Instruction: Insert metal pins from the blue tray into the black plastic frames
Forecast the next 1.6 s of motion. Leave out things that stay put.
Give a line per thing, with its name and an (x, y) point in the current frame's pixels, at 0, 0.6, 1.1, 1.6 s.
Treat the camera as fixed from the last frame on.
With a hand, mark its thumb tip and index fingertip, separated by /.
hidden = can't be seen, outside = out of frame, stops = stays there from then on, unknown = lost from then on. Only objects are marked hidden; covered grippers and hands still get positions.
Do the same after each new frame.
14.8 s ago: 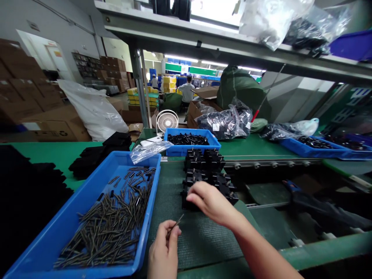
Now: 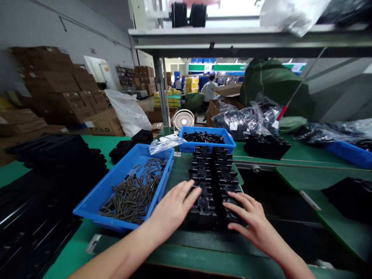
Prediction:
left hand: (186, 203)/(200, 192) (175, 241)/(176, 246) (170, 224)/(175, 228) (146, 230)/(154, 220)

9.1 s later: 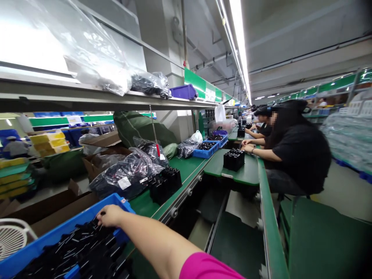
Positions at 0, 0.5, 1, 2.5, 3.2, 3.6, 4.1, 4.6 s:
handful of short black pins: (102, 214) (186, 269) hidden hidden hidden hidden hidden hidden
right hand: (97, 223)/(98, 223) outside unknown

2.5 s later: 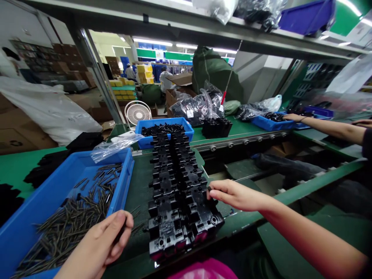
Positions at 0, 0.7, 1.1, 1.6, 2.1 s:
handful of short black pins: (209, 189) hidden hidden (207, 178) hidden
handful of short black pins: (120, 232) (145, 215) (143, 209) (140, 203) hidden
left hand: (127, 213)/(135, 228) (163, 209)/(156, 224) (171, 215)/(164, 223) (149, 201)/(154, 195) (147, 197)/(154, 196)
right hand: (211, 194)/(211, 202) (207, 198)/(211, 202) (206, 201)/(207, 200) (208, 185)/(202, 179) (199, 188)/(201, 186)

